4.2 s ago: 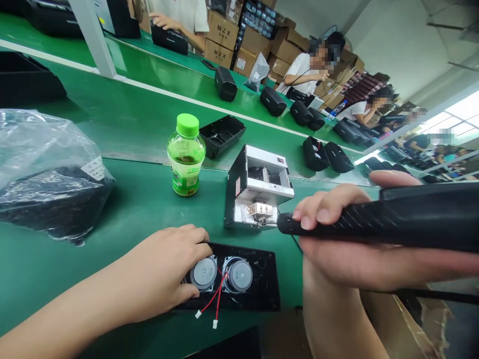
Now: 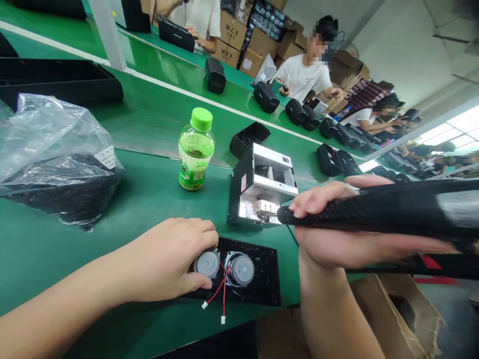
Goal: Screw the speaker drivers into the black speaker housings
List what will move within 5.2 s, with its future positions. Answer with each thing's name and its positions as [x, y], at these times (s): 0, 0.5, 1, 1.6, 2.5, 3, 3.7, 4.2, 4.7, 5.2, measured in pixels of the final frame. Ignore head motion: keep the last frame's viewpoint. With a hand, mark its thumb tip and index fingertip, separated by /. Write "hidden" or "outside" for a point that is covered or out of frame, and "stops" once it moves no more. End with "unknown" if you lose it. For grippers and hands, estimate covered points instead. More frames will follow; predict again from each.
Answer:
black electric screwdriver: [389, 211] [339, 195] [259, 222] [214, 215] [217, 216] [220, 221] [415, 222] [348, 198] [293, 239] [160, 337]
left hand: [200, 277]/[203, 262] [210, 212]/[204, 215] [209, 211]/[205, 221] [208, 210]/[208, 220] [207, 211]/[202, 222] [206, 217]/[201, 221] [213, 210]/[205, 218] [212, 210]/[205, 219] [218, 209]/[208, 218] [217, 209]/[209, 219]
right hand: [400, 217]/[331, 185] [432, 205]/[322, 171] unknown

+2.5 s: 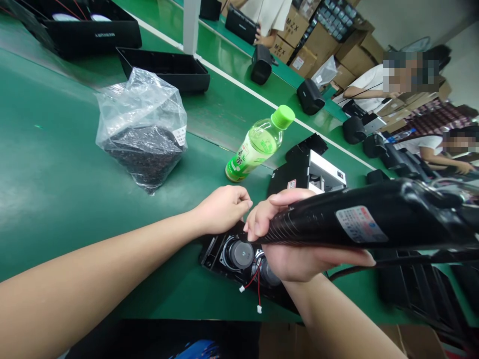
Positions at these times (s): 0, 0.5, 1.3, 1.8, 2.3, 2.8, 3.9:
black electric screwdriver: [337, 219] [310, 222] outside [454, 238] [401, 265] [299, 316] [312, 308]
right hand: [421, 273]/[277, 202] [356, 278]/[275, 204] unknown

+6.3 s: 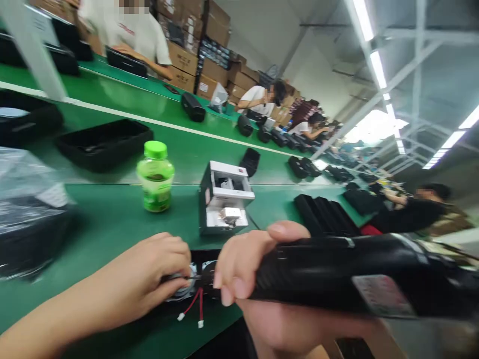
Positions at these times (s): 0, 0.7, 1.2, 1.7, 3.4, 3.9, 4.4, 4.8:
black electric screwdriver: [329, 274] [203, 290] [206, 292] [188, 298] hidden [293, 201] [276, 203] [270, 206]
black speaker housing with two fitted drivers: [196, 281] [165, 286] [169, 288] [175, 287] [188, 285] [195, 282] [202, 280] [209, 280]
left hand: [189, 281]/[183, 292] [124, 351]/[187, 256] [123, 352]/[185, 260] [125, 353]/[185, 260] outside/[184, 258] unknown
right hand: [437, 337]/[287, 234] [189, 301]/[190, 321] [198, 291]/[201, 316] [190, 261]/[182, 320] unknown

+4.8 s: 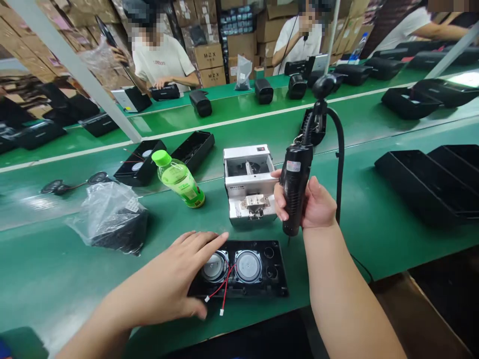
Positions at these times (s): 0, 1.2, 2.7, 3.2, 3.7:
black electric screwdriver: [296, 187] [283, 190] [270, 188] [280, 181] [303, 169]
black speaker housing with two fitted drivers: [236, 269] [171, 56] [263, 128] stops
black speaker housing with mesh grilles: [192, 153] [192, 153] hidden [169, 66] hidden
left hand: [201, 309]/[224, 234] [177, 55]/[167, 74] unknown
right hand: [313, 176]/[273, 176] [284, 187]/[281, 175] [262, 205]/[278, 178] [279, 195]/[282, 174] [293, 180]/[307, 167]

